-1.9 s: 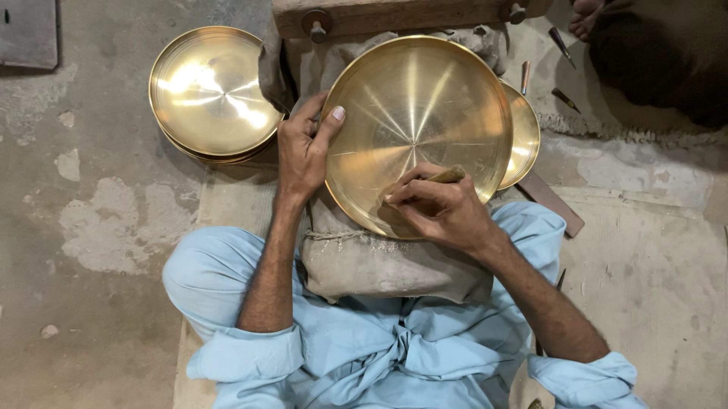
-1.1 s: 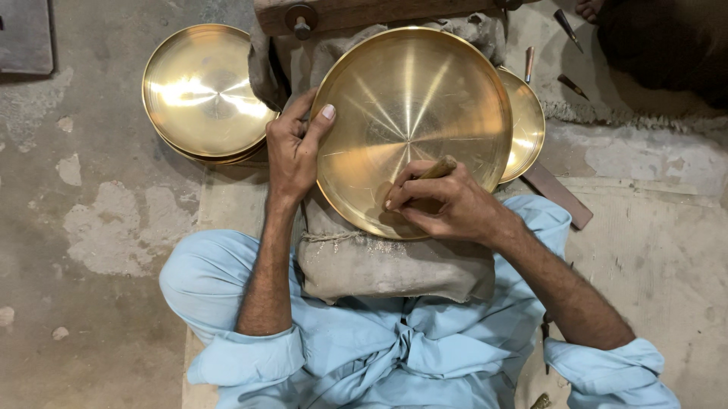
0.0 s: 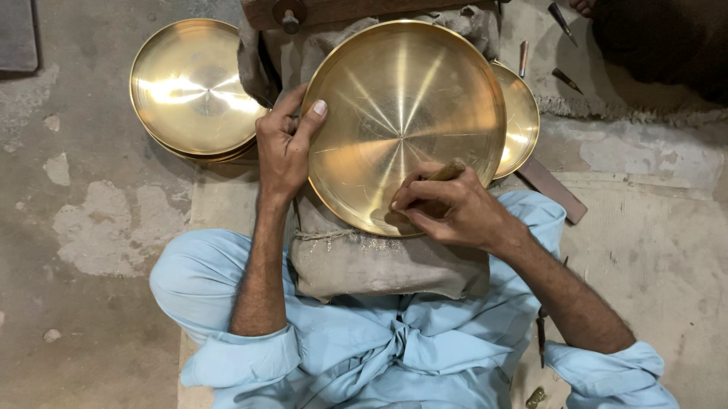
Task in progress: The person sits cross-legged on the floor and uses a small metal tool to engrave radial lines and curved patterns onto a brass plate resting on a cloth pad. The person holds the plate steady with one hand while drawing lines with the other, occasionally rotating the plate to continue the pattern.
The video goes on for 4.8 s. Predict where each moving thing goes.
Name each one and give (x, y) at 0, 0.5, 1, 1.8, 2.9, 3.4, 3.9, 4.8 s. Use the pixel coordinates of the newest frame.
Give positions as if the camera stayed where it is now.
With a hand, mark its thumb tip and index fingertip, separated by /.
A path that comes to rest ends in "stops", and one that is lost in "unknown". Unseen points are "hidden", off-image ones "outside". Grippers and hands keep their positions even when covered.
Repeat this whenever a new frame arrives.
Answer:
large engraved brass plate: (403, 130) (402, 130) (402, 130) (384, 144) stops
brass-handled engraving tool: (436, 181) (440, 184) (452, 192) (525, 184) (506, 156) (506, 157) (508, 161) (509, 173)
left hand: (320, 104)/(316, 81) (318, 105)/(315, 82) (318, 107)/(314, 82) (300, 145)/(304, 139) (317, 137)/(312, 124) (317, 139)/(312, 126) stops
right hand: (403, 215)/(399, 209) (412, 219)/(405, 214) (419, 219)/(413, 214) (481, 185)/(481, 175) (459, 157)/(461, 150) (460, 159)/(460, 151) (462, 163)/(460, 155) (464, 173)/(462, 166)

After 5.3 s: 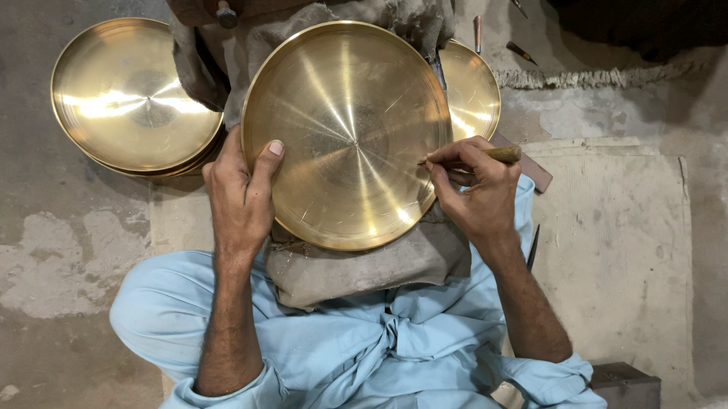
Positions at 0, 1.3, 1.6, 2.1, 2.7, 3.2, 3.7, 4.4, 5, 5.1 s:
large engraved brass plate: (348, 136) (348, 139) (348, 139) (347, 138) (365, 132) (369, 131) stops
brass-handled engraving tool: (478, 157) (474, 169) (471, 171) (462, 168) (462, 195) (467, 172) (422, 164) (493, 164) (451, 172) (439, 168)
left hand: (275, 140)/(271, 133) (275, 143)/(271, 135) (273, 144)/(270, 135) (274, 142)/(270, 133) (278, 88)/(263, 64) (286, 126)/(267, 88) stops
right hand: (434, 164)/(433, 159) (428, 182)/(426, 177) (428, 189)/(427, 184) (431, 202)/(422, 195) (426, 226)/(420, 219) (427, 195)/(422, 184) (379, 188)/(374, 176) (452, 173)/(449, 169) (408, 189)/(401, 177) (396, 187)/(390, 177)

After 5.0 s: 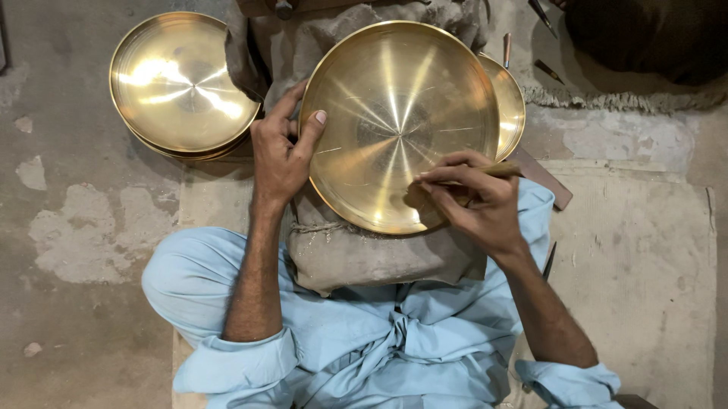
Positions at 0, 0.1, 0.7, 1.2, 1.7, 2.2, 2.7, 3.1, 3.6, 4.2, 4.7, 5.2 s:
large engraved brass plate: (399, 128) (400, 128) (401, 129) (401, 129) (402, 129) (400, 129) (398, 129) (396, 129) (387, 134) stops
brass-handled engraving tool: (474, 173) (463, 168) (444, 165) (445, 167) (450, 172) (458, 180) (463, 190) (465, 195) (507, 178) (483, 177) stops
left hand: (321, 115)/(309, 77) (320, 116)/(309, 78) (320, 115)/(311, 78) (322, 116)/(311, 82) (321, 118)/(309, 83) (320, 116)/(307, 83) (317, 118)/(305, 84) (316, 118)/(302, 84) (305, 136)/(294, 115) (311, 133)/(302, 97) stops
right hand: (431, 187)/(425, 174) (419, 183)/(415, 172) (402, 184)/(398, 172) (403, 187)/(400, 174) (406, 186)/(404, 177) (414, 191)/(412, 182) (418, 200)/(418, 188) (420, 207)/(418, 199) (459, 176)/(460, 167) (439, 173)/(440, 164) stops

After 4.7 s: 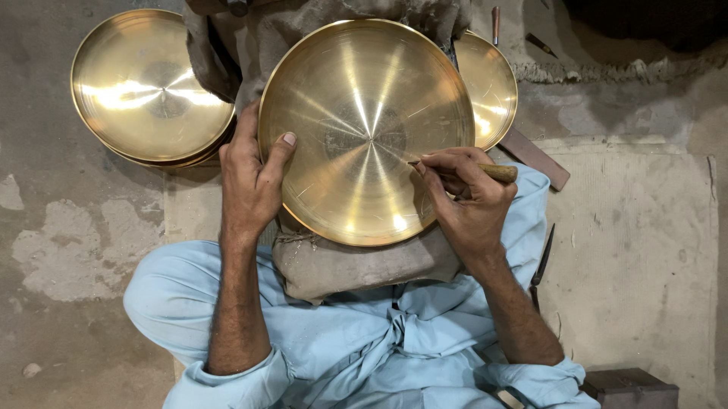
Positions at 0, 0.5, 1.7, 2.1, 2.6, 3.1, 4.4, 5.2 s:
brass-handled engraving tool: (472, 169) (471, 171) (468, 173) (465, 176) (462, 171) (514, 168) (513, 129) (404, 169)
left hand: (288, 135)/(274, 95) (287, 135)/(273, 96) (286, 135)/(272, 97) (285, 138)/(271, 98) (285, 135)/(270, 95) (280, 122)/(274, 95) (271, 133)/(275, 127) (292, 128)/(287, 98)
right hand: (425, 167)/(426, 159) (423, 172)/(423, 162) (422, 193)/(419, 181) (424, 204)/(419, 196) (435, 211)/(430, 207) (472, 190)/(469, 186) (469, 146)/(464, 151) (368, 193)/(357, 181)

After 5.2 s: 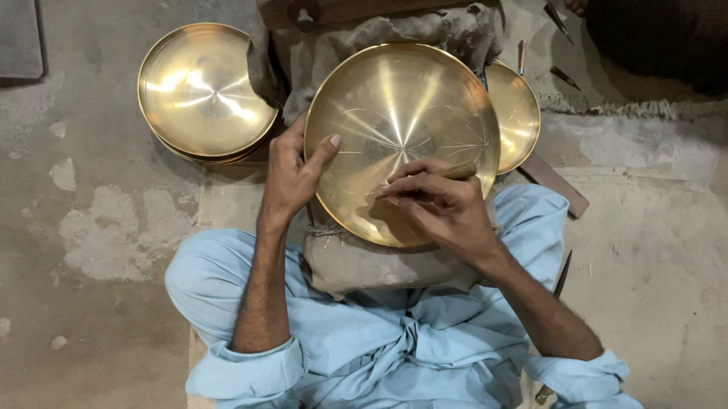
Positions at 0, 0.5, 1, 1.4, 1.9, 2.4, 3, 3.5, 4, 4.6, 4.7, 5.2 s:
brass-handled engraving tool: (435, 181) (421, 181) (421, 182) (421, 184) (421, 185) (422, 185) (422, 180) (423, 182) (430, 185) (437, 190) (441, 191) (452, 200)
right hand: (399, 200)/(390, 188) (379, 196)/(376, 185) (382, 197)/(378, 184) (381, 199)/(377, 188) (382, 204)/(376, 193) (384, 210)/(377, 200) (392, 218)/(382, 210) (397, 221)/(386, 213) (403, 222)/(395, 214) (411, 226)/(402, 220) (414, 228)/(404, 222) (418, 229)/(411, 224)

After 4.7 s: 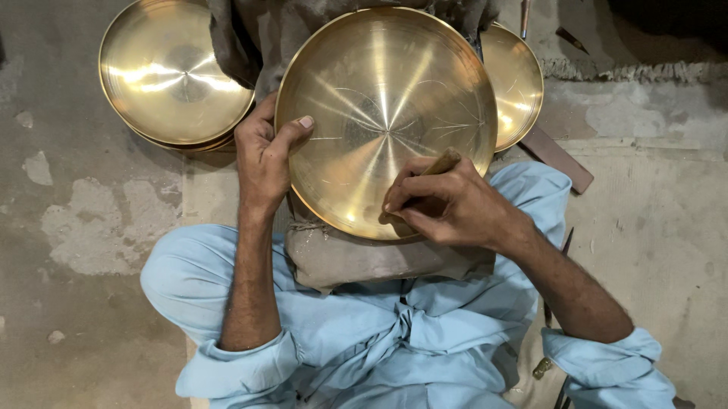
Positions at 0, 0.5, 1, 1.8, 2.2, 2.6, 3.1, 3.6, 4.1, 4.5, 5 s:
large engraved brass plate: (387, 125) (385, 125) (385, 126) (378, 145) stops
brass-handled engraving tool: (431, 175) (443, 184) (474, 184) (520, 151) (513, 152) (510, 152) (509, 153) (512, 157) (514, 162) (514, 169) (516, 177)
left hand: (302, 122)/(306, 91) (299, 122)/(305, 97) (304, 122)/(305, 97) (307, 153)/(291, 117) (309, 180)/(296, 100) (305, 177)/(299, 88) (304, 179)/(298, 91) (304, 181)/(298, 90) (305, 181)/(300, 93) stops
right hand: (403, 216)/(392, 210) (407, 216)/(399, 212) (433, 202)/(426, 197) (469, 160)/(469, 149) (462, 157)/(462, 147) (459, 155)/(459, 146) (456, 157)/(459, 147) (459, 160)/(462, 151) (462, 164)/(464, 155) (463, 168)/(463, 161) (464, 178)/(465, 173)

